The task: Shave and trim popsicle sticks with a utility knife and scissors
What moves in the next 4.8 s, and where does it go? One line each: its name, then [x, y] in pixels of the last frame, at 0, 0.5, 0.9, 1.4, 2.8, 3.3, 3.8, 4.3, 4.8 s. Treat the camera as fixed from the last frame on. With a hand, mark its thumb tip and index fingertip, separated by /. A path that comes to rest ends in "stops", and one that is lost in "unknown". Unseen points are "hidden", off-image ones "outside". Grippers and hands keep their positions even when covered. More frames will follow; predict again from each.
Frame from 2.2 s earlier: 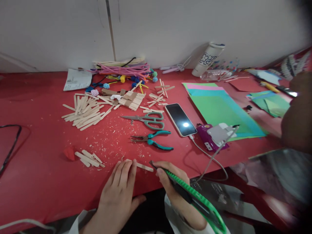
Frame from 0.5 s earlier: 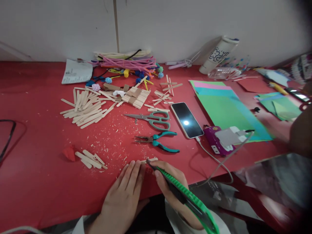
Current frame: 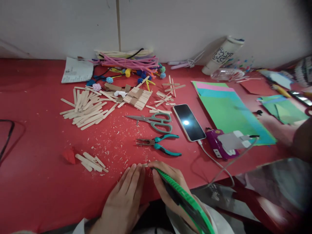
green utility knife: [180, 194] [200, 203] [189, 200] [197, 205] [171, 201] [195, 209] [193, 205] [180, 201] [176, 197]
left hand: [147, 193]/[145, 168] [146, 193]/[143, 172] [145, 196]/[147, 170] [144, 202]/[153, 173] [143, 199]/[154, 173] [141, 202]/[157, 173] [141, 201]/[158, 174] [145, 196]/[157, 171] [145, 191]/[157, 169]
right hand: [154, 171]/[145, 169] [167, 176]/[160, 171] [164, 170]/[159, 162] [164, 181]/[158, 174] [150, 173]/[146, 181] [170, 191]/[158, 179] [163, 177]/[155, 176] [160, 180]/[151, 179] [158, 177]/[149, 181]

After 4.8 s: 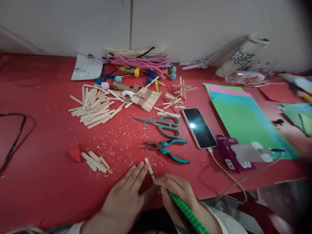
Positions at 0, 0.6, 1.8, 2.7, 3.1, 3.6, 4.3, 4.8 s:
green utility knife: [184, 211] [216, 228] [186, 231] outside [217, 232] [204, 218] [189, 216] [198, 230]
wooden popsicle stick: [152, 172] [155, 177] [154, 175] [157, 179] [156, 174] [157, 174] [155, 172] [156, 175]
left hand: [148, 196]/[162, 176] [144, 203]/[165, 185] [146, 204]/[162, 183] [141, 206]/[167, 187] [143, 210]/[164, 183] [144, 202]/[162, 182] [148, 200]/[163, 181] [144, 202]/[163, 185]
right hand: [164, 185]/[154, 188] [183, 193]/[174, 188] [167, 197]/[155, 195] [187, 196]/[177, 194] [180, 191]/[171, 193] [173, 187]/[165, 187] [163, 179]/[158, 188] unknown

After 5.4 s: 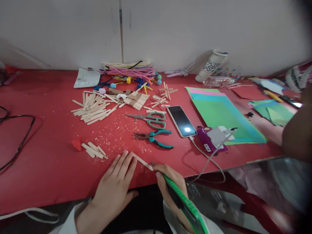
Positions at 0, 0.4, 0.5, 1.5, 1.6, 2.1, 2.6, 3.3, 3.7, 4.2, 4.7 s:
green utility knife: [181, 198] [181, 188] [181, 187] [177, 183] [177, 182] [176, 182] [166, 183] [177, 186] [175, 186] [160, 191] [186, 191]
left hand: [135, 185]/[136, 159] [142, 191]/[141, 162] [142, 192]/[143, 162] [136, 185]/[147, 167] [136, 181]/[146, 167] [137, 180]/[147, 167] [141, 180]/[149, 165] [137, 181]/[145, 171] [138, 182]/[145, 170] [138, 182]/[147, 169] [136, 181]/[150, 167]
right hand: [158, 171]/[152, 172] [158, 166]/[153, 161] [158, 166]/[153, 160] [153, 166]/[149, 164] [153, 166]/[148, 164] [153, 166]/[148, 165] [146, 163]/[140, 167] [154, 167]/[147, 168] [152, 169]/[145, 168] [145, 170]/[138, 172] [163, 171]/[156, 171]

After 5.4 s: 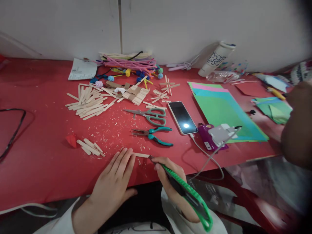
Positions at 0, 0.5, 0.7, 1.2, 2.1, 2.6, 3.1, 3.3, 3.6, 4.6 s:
green utility knife: [182, 186] [183, 184] [185, 182] [180, 180] [178, 176] [174, 170] [172, 171] [167, 174] [160, 178] [174, 177]
left hand: [136, 185]/[134, 156] [140, 191]/[141, 158] [142, 194]/[146, 159] [140, 193]/[144, 158] [135, 184]/[146, 162] [134, 173]/[149, 158] [133, 171]/[149, 155] [135, 173]/[148, 156] [138, 175]/[147, 158] [137, 179]/[151, 159]
right hand: [158, 164]/[152, 163] [157, 162]/[152, 162] [158, 161]/[154, 159] [155, 160]/[152, 158] [152, 160]/[147, 160] [152, 158]/[147, 157] [150, 158]/[144, 157] [148, 160]/[142, 159] [146, 163]/[137, 161] [150, 162]/[145, 159]

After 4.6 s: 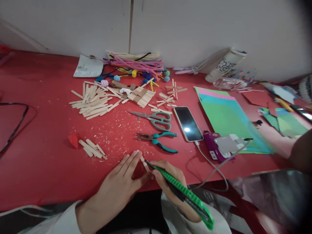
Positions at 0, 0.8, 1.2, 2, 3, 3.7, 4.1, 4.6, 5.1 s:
green utility knife: [180, 189] [179, 186] [174, 182] [173, 181] [172, 182] [173, 184] [172, 183] [172, 183] [186, 196]
right hand: [154, 170]/[149, 166] [155, 167]/[149, 166] [154, 167]/[147, 166] [154, 167]/[148, 166] [155, 167]/[148, 165] [154, 169]/[147, 165] [155, 168]/[147, 165] [150, 166]/[141, 165] [157, 172]/[149, 173]

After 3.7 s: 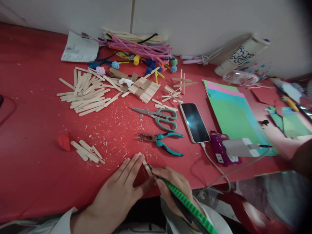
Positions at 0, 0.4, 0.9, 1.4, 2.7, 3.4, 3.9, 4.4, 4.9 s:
green utility knife: [184, 201] [183, 200] [183, 200] [200, 217] [186, 211] [191, 208] [191, 202] [193, 216] [191, 212]
left hand: [141, 186]/[156, 169] [139, 186]/[154, 169] [138, 185]/[154, 168] [137, 187]/[154, 171] [138, 187]/[152, 170] stops
right hand: [160, 179]/[152, 175] [161, 178]/[152, 175] [155, 175]/[145, 175] [163, 183]/[154, 185] [158, 180]/[151, 183] [159, 179]/[152, 179] [155, 177]/[149, 177] [160, 182]/[153, 183] [158, 180]/[151, 183]

